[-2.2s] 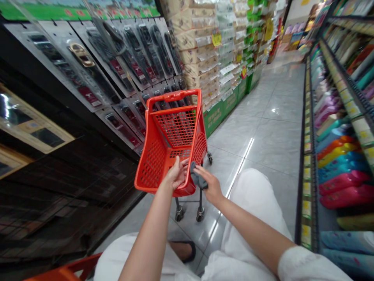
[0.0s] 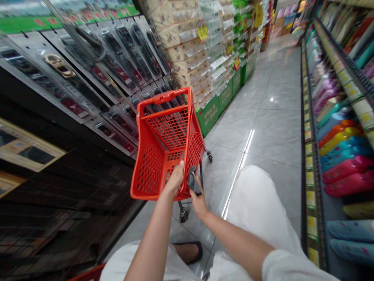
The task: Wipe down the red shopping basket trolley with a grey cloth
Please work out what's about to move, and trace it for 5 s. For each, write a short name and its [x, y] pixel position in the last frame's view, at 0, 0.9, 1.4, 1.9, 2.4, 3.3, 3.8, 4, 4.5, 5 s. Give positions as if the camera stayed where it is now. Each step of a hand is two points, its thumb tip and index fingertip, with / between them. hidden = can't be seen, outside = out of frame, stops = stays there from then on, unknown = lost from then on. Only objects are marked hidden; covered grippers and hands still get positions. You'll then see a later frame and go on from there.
red shopping basket trolley: [168, 147] [167, 149] [169, 152] [171, 145] [173, 143] [174, 141] [175, 141] [175, 142] [174, 146] [176, 146]
grey cloth: [193, 180] [198, 180] [201, 168] [210, 167] [213, 172] [215, 179] [208, 154] [204, 141] [207, 149] [213, 143]
left hand: [185, 160]/[193, 164] [177, 173]/[181, 169] [177, 193]/[171, 198] [190, 180]/[183, 188] [194, 176]/[185, 184] [201, 168]/[193, 175] [200, 170]/[195, 176] [198, 170]/[194, 177] [202, 176]/[199, 182] [208, 175]/[204, 179]
right hand: [190, 184]/[193, 172] [195, 185]/[196, 174] [194, 171]/[195, 162] [205, 168]/[204, 162] [208, 170]/[207, 164] [213, 172]/[213, 169] [210, 159]/[204, 150] [209, 146]/[202, 144] [213, 154]/[208, 155] [211, 147]/[208, 146]

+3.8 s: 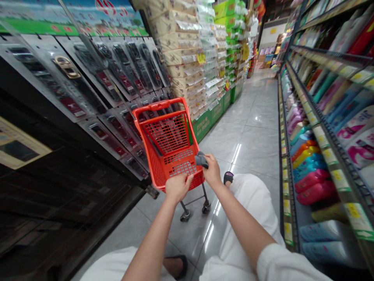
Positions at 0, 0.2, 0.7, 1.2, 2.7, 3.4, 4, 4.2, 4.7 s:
red shopping basket trolley: [171, 147] [172, 148] [171, 152] [172, 152] [163, 154] [162, 151] stops
grey cloth: [201, 161] [198, 149] [201, 156] [206, 152] [217, 162] [217, 170] [213, 167] stops
left hand: [193, 175]/[187, 181] [191, 175]/[187, 182] [195, 181]/[191, 187] [200, 180]/[196, 185] [204, 170]/[204, 179] [205, 162]/[206, 174] [206, 159]/[208, 168] stops
right hand: [203, 166]/[197, 157] [202, 154]/[196, 152] [205, 161]/[200, 162] [204, 155]/[201, 154] [212, 160]/[213, 159] [215, 166]/[215, 165] [210, 165]/[209, 163] stops

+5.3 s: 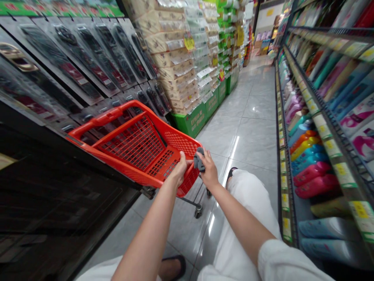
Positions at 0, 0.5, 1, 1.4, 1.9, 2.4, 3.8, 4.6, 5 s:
grey cloth: [199, 160] [202, 159] [197, 171] [191, 184] [207, 155] [203, 170] [207, 156] [196, 169] [207, 155]
left hand: [183, 151]/[203, 162] [183, 151]/[200, 164] [191, 176]/[193, 172] [196, 169]/[196, 166] [201, 164]/[200, 161] [200, 163]/[201, 159] [201, 162]/[201, 158] [168, 168]/[164, 169] [177, 165]/[174, 166]
right hand: [202, 169]/[196, 153] [204, 167]/[199, 154] [201, 174]/[196, 160] [195, 187]/[188, 172] [204, 159]/[204, 153] [201, 170]/[202, 161] [202, 159]/[202, 153] [202, 172]/[191, 161] [213, 160]/[203, 147]

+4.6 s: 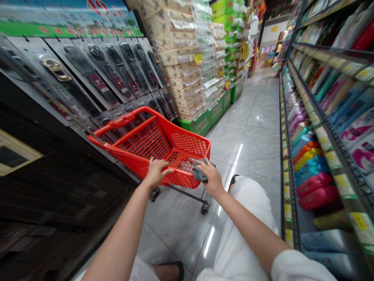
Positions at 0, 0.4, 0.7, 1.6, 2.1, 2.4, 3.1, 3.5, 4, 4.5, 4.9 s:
red shopping basket trolley: [157, 150] [159, 150] [159, 151] [124, 179] [115, 181] [121, 179] [129, 177] stops
grey cloth: [200, 172] [211, 159] [220, 146] [196, 158] [189, 157] [200, 169] [203, 166] [204, 171] [201, 164] [199, 157] [201, 161]
left hand: [174, 169]/[170, 170] [183, 167]/[180, 168] [193, 168]/[187, 170] [177, 189]/[169, 193] [168, 191]/[159, 197] [171, 188]/[162, 191] [176, 188]/[168, 192] [180, 180]/[171, 186] stops
right hand: [205, 175]/[196, 164] [216, 164]/[208, 151] [223, 150]/[216, 144] [200, 162]/[192, 154] [191, 166]/[186, 155] [198, 165]/[195, 161] [197, 161]/[196, 159] [197, 164]/[197, 161] unknown

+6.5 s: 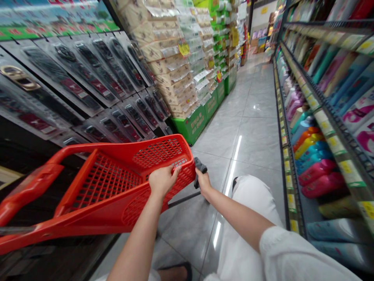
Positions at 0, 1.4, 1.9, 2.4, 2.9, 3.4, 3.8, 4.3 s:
grey cloth: [199, 168] [189, 167] [198, 155] [199, 160] [198, 171] [198, 169] [200, 166] [202, 162]
right hand: [196, 167]/[195, 165] [190, 171]/[184, 161] [194, 152]/[193, 149] [195, 159]/[194, 157] [197, 173]/[196, 166] [195, 166]/[194, 166] unknown

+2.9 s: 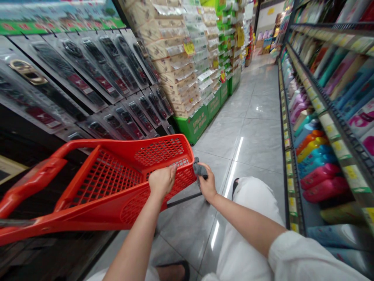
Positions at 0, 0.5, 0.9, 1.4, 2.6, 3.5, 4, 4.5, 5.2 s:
red shopping basket trolley: [117, 181] [118, 179] [119, 179] [119, 182] [128, 175] [126, 178] [126, 178] [125, 177] [129, 178]
grey cloth: [199, 170] [199, 168] [201, 165] [204, 161] [204, 161] [185, 161] [183, 162] [204, 148] [196, 153]
left hand: [175, 166]/[170, 175] [175, 166]/[170, 175] [176, 166]/[171, 174] [181, 168]/[174, 175] [161, 170]/[158, 177] [163, 166]/[160, 173] [164, 166]/[161, 173] [163, 167]/[158, 177] [166, 159]/[165, 166]

